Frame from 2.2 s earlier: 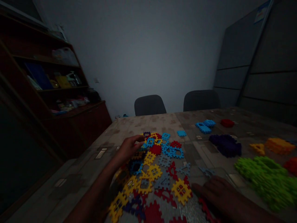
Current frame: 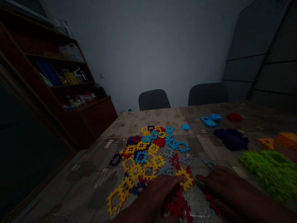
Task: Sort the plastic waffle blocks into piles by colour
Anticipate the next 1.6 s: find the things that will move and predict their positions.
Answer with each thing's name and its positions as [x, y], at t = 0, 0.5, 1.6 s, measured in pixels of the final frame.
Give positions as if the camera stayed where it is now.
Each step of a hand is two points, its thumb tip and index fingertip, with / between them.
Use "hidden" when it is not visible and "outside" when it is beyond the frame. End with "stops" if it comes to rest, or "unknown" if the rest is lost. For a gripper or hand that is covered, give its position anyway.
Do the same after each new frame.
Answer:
left hand: outside/[182, 179] [177, 216]/[189, 201] outside/[179, 188]
right hand: [214, 197]/[196, 189] [210, 196]/[200, 194] [210, 196]/[198, 192]

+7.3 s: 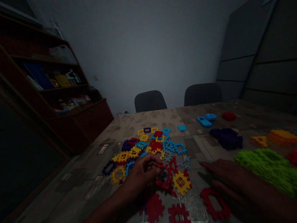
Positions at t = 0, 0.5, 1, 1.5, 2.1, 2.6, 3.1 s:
red triangular waffle block: [165, 180] [193, 191] [199, 198] hidden hidden hidden hidden
red arch-hole waffle block: [215, 203] [212, 204] [208, 205] [212, 201] stops
left hand: [166, 169]/[159, 166] [190, 185]/[181, 178] [178, 180]/[173, 176] [174, 179]/[171, 174] [172, 179]/[171, 175] [171, 178]/[171, 174] [174, 181]/[174, 179]
right hand: [215, 177]/[199, 167] [206, 212]/[186, 166] [213, 209]/[185, 170] [229, 214]/[196, 182] [226, 211]/[190, 181] [225, 214]/[190, 184] [226, 220]/[192, 183]

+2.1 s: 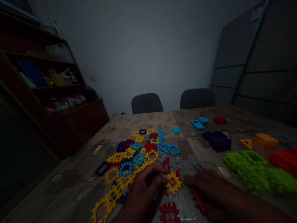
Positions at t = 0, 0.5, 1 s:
right hand: [213, 210]/[181, 181] [213, 213]/[181, 184] [214, 218]/[183, 183]

